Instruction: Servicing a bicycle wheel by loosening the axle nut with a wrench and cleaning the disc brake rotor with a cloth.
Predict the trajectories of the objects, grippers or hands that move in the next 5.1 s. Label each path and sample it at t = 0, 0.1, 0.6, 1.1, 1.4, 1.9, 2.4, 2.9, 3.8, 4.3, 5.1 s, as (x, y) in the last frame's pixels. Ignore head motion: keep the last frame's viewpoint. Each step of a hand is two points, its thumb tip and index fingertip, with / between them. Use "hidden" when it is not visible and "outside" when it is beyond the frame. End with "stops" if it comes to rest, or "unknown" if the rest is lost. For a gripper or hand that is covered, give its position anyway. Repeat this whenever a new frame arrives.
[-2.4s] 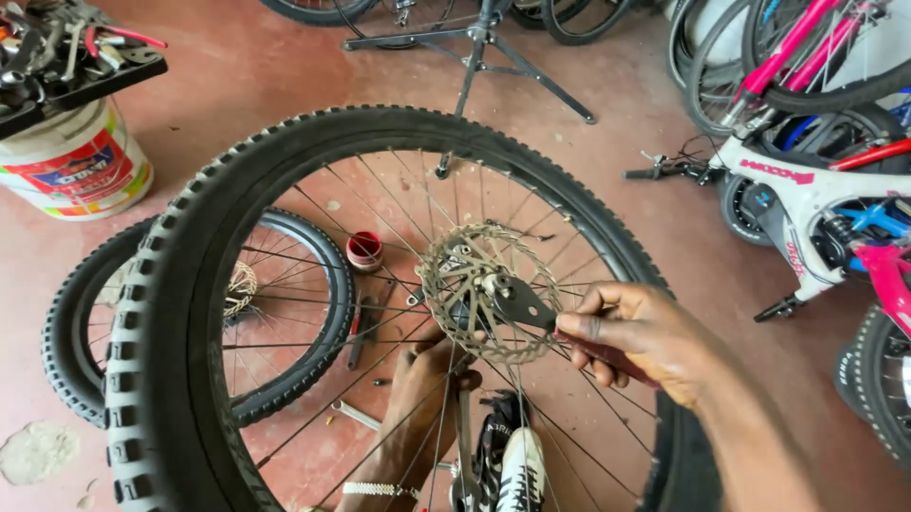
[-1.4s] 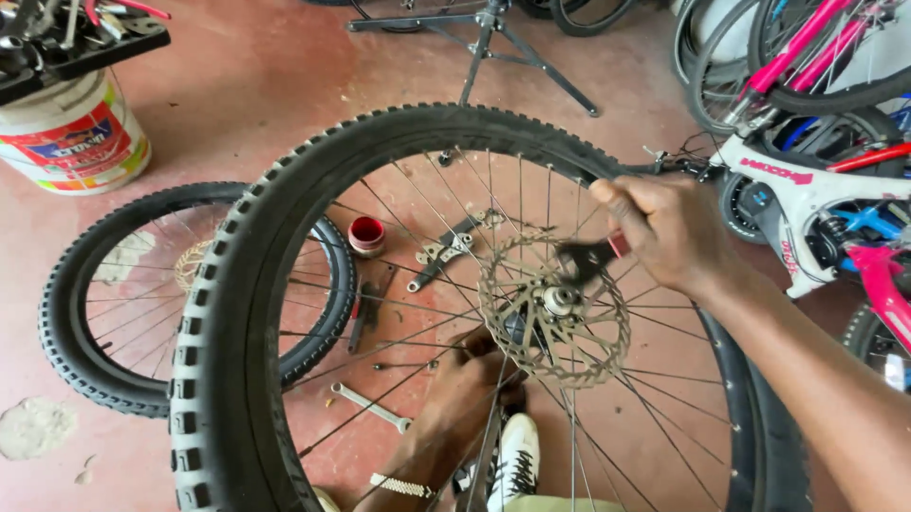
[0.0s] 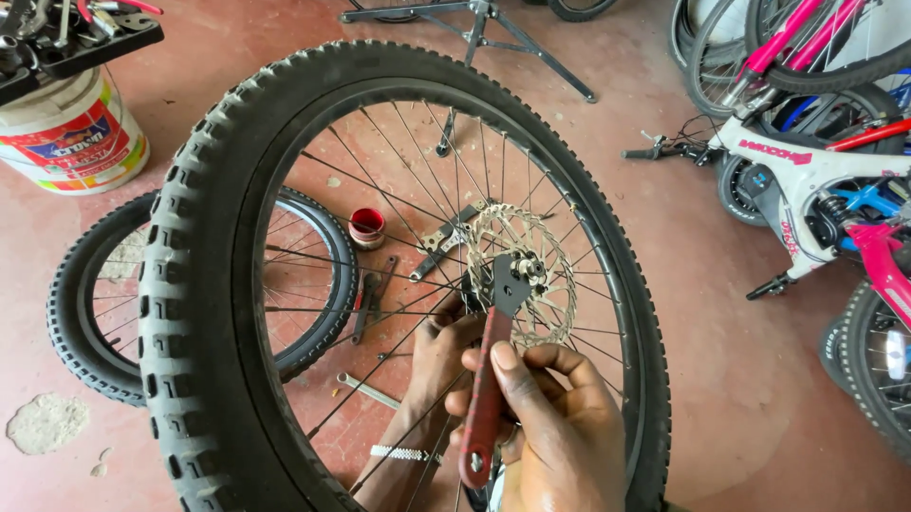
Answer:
black bicycle wheel with knobby tire and disc rotor: (477, 292) (478, 290) (476, 290) (485, 299) (479, 294) (500, 304) stops
flat cone wrench with red handle: (492, 356) (495, 363) (551, 354) (631, 263) (579, 272) (561, 230) (553, 268) (545, 270) (567, 240) (562, 257) (568, 252)
left hand: (479, 319)/(478, 314) (480, 323)/(491, 300) (477, 327)/(485, 297) (488, 328)/(492, 313) (482, 325)/(484, 307) (506, 337)/(508, 326) (505, 333)/(513, 335) (507, 342)/(512, 338) (506, 338)/(511, 335) stops
right hand: (513, 361)/(528, 358) (517, 368)/(534, 365) (560, 362)/(554, 358) (596, 262)/(578, 273) (546, 296)/(524, 269) (536, 257)/(518, 262) (524, 286)/(532, 270) (521, 288)/(537, 277) (560, 267)/(546, 249) (515, 261)/(520, 288) (525, 247)/(521, 272)

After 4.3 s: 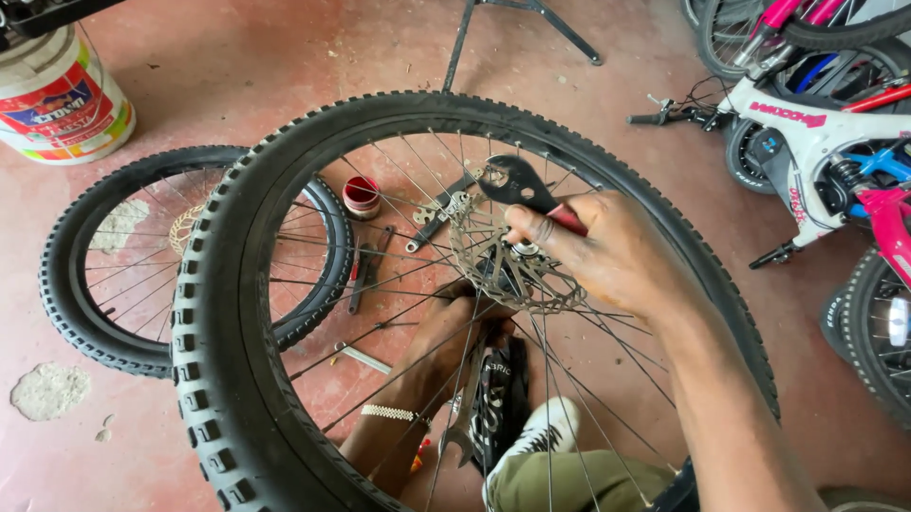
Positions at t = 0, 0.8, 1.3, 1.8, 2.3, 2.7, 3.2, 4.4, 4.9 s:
flat cone wrench with red handle: (564, 216) (569, 210) (582, 198) (574, 205) (570, 217) (580, 210) (583, 207) (585, 202) (620, 203)
right hand: (514, 221)/(520, 250) (525, 206)/(521, 234) (539, 191)/(527, 213) (537, 215)/(537, 230) (534, 236)/(540, 236) (545, 207)/(539, 239) (543, 209)/(546, 229) (560, 215)/(554, 204) (578, 196)/(565, 219)

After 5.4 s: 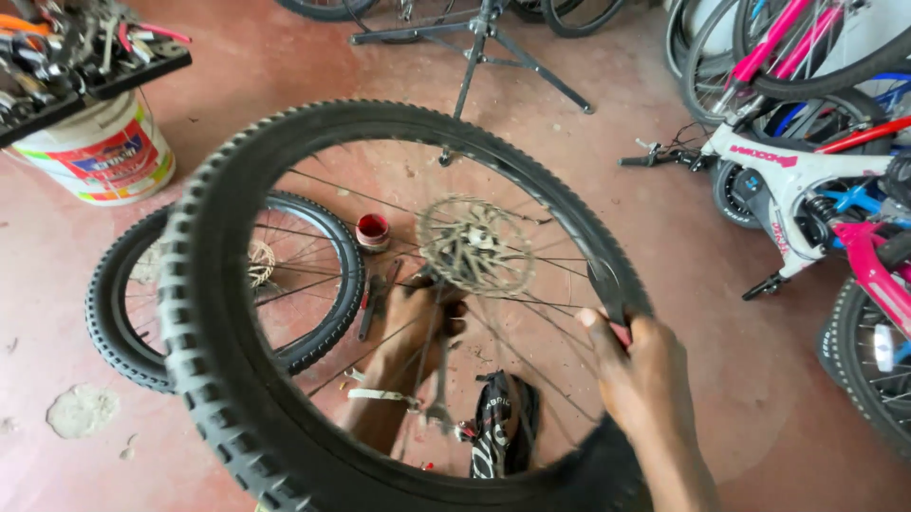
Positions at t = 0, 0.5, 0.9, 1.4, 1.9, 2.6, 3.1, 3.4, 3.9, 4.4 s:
black bicycle wheel with knobby tire and disc rotor: (448, 277) (418, 251) (514, 393) (513, 402) (528, 419) (528, 419) (522, 399) stops
flat cone wrench with red handle: (618, 329) (843, 388) (754, 307) (586, 368) (500, 352) (464, 342) (457, 341) (465, 352) (497, 362) (507, 368)
silver combination wrench: (441, 373) (421, 357) (401, 342) (408, 372) (472, 257) (517, 308) (535, 320) (532, 324) (528, 326) (521, 321)
left hand: (453, 281)/(459, 280) (348, 202)/(363, 220) (484, 341)/(503, 324) (496, 405)/(508, 355) (486, 254)/(494, 240) (489, 278)/(498, 269) (481, 360)/(491, 333) (478, 376)/(492, 345) (512, 388)/(498, 375) (508, 395)/(488, 388)
right hand: (588, 321)/(599, 331) (879, 301)/(798, 316) (820, 170)/(780, 227) (591, 314)/(578, 324) (515, 313)/(495, 317) (530, 312)/(513, 342) (527, 354)/(538, 352) (528, 356)/(538, 354) (521, 352)/(525, 349) (510, 350)/(515, 343)

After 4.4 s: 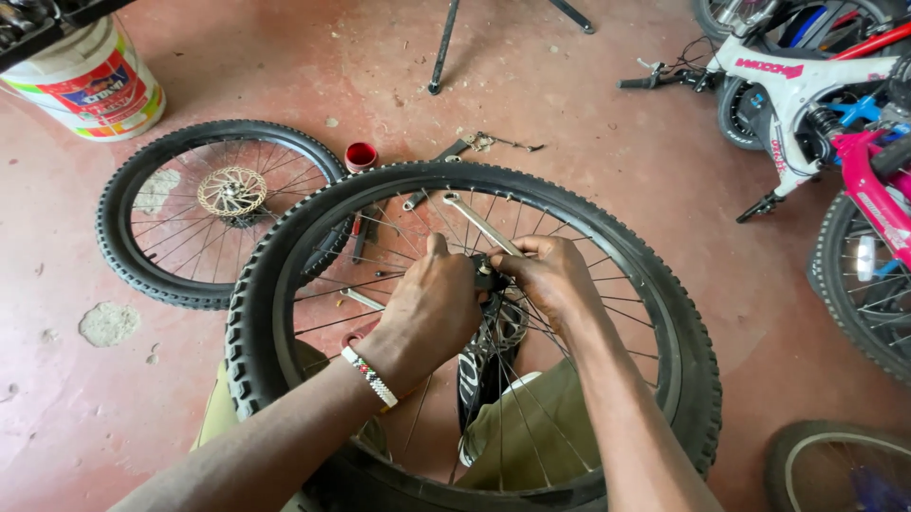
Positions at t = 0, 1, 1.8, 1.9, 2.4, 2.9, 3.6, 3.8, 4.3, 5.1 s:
black bicycle wheel with knobby tire and disc rotor: (481, 306) (479, 311) (480, 324) (477, 321) (475, 328) stops
flat cone wrench with red handle: (477, 277) (409, 267) (423, 291) (423, 291) (422, 293) (422, 287) (420, 290) (426, 285) stops
silver combination wrench: (495, 236) (495, 237) (505, 316) (513, 317) (525, 305) (496, 317) (510, 302) (515, 296) (520, 308) (469, 296)
left hand: (477, 302)/(459, 297) (472, 279)/(469, 265) (479, 280)/(476, 249) (484, 280)/(483, 256) (487, 281)/(488, 247) (480, 279)/(490, 265) (482, 279)/(487, 269) (483, 279)/(488, 272) (482, 278)/(482, 264) (474, 274)/(492, 262)
right hand: (485, 264)/(491, 259) (493, 261)/(496, 255) (512, 326)/(496, 339) (520, 328)/(501, 341) (532, 328)/(534, 324) (489, 305)/(467, 317) (514, 305)/(517, 277) (517, 298)/(512, 271) (515, 301)/(504, 316) (475, 286)/(465, 287)

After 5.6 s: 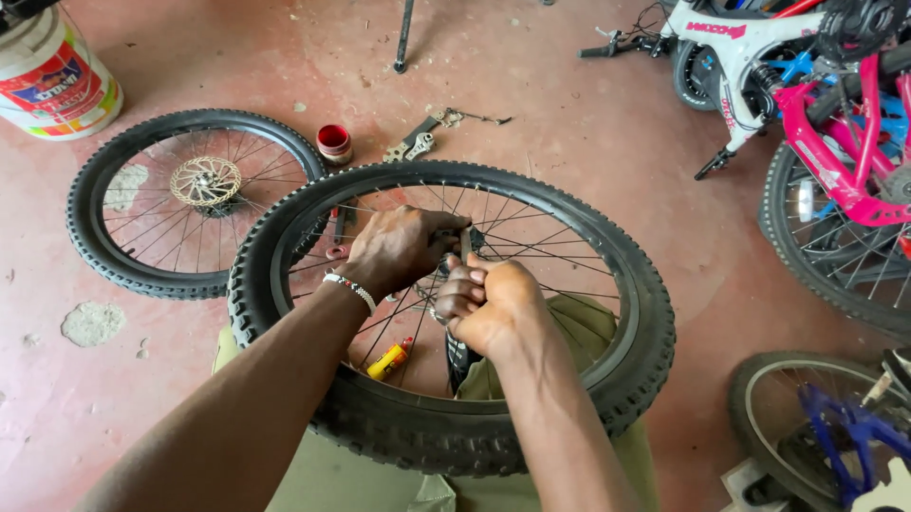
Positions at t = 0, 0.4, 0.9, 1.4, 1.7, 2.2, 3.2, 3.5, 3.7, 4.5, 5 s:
flat cone wrench with red handle: (399, 247) (400, 252) (400, 244) (435, 232) (437, 230) (409, 256) (408, 256) (409, 260) (406, 263) (404, 254) (409, 250)
silver combination wrench: (464, 259) (486, 261) (490, 258) (446, 252) (449, 250) (458, 264) (489, 266) (492, 260) (528, 264) (484, 188) (482, 190)
left hand: (449, 241)/(462, 231) (454, 239)/(467, 234) (450, 238)/(456, 206) (438, 253)/(459, 231) (438, 241)/(456, 208) (453, 244)/(480, 225) (458, 245)/(467, 232) (461, 244)/(470, 239) (460, 246)/(470, 242) (463, 250)/(455, 226) (458, 244)/(440, 233)
right hand: (475, 256)/(457, 253) (485, 254)/(477, 264) (482, 247)/(501, 260) (457, 248)/(439, 246) (452, 246)/(438, 249) (454, 245)/(458, 247) (498, 264)/(494, 265) (494, 256)/(495, 271) (528, 250)/(532, 270) (465, 234)/(476, 220) (478, 234)/(479, 224)

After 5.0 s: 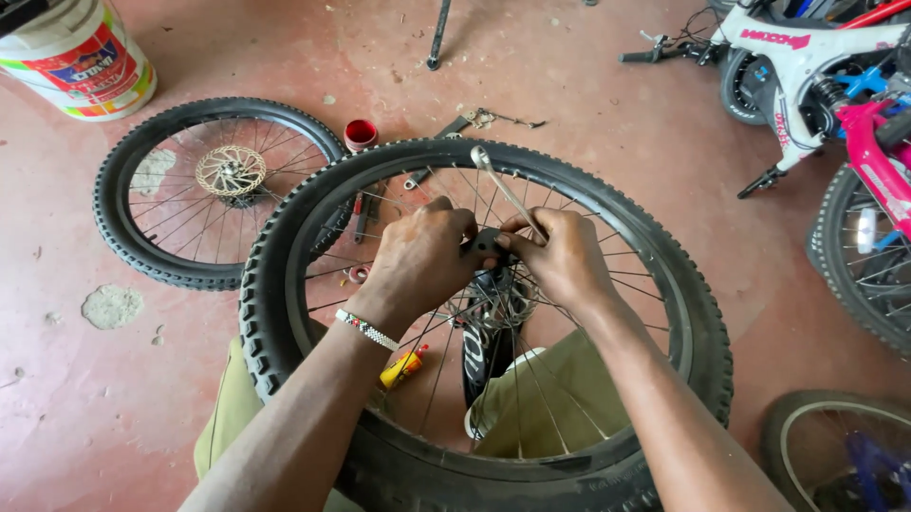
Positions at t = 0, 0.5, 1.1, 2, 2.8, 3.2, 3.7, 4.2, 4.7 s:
flat cone wrench with red handle: (430, 259) (437, 256) (434, 252) (434, 259) (438, 263) (438, 262) (438, 261) (416, 188) (425, 253)
silver combination wrench: (512, 198) (540, 185) (518, 195) (511, 192) (524, 195) (523, 191) (517, 198) (556, 187) (446, 235)
left hand: (483, 256)/(464, 241) (482, 257)/(473, 240) (488, 261)/(491, 227) (480, 255)/(476, 238) (489, 263)/(487, 237) (487, 266)/(486, 239) (491, 265)/(487, 230) (457, 224)/(439, 209) (447, 190)/(463, 219)
right hand: (505, 245)/(506, 234) (518, 231)/(532, 222) (489, 246)/(499, 225) (493, 244)/(501, 232) (496, 248)/(505, 213) (499, 247)/(509, 211) (497, 246)/(505, 216) (564, 174)/(541, 194) (498, 220)/(497, 220)

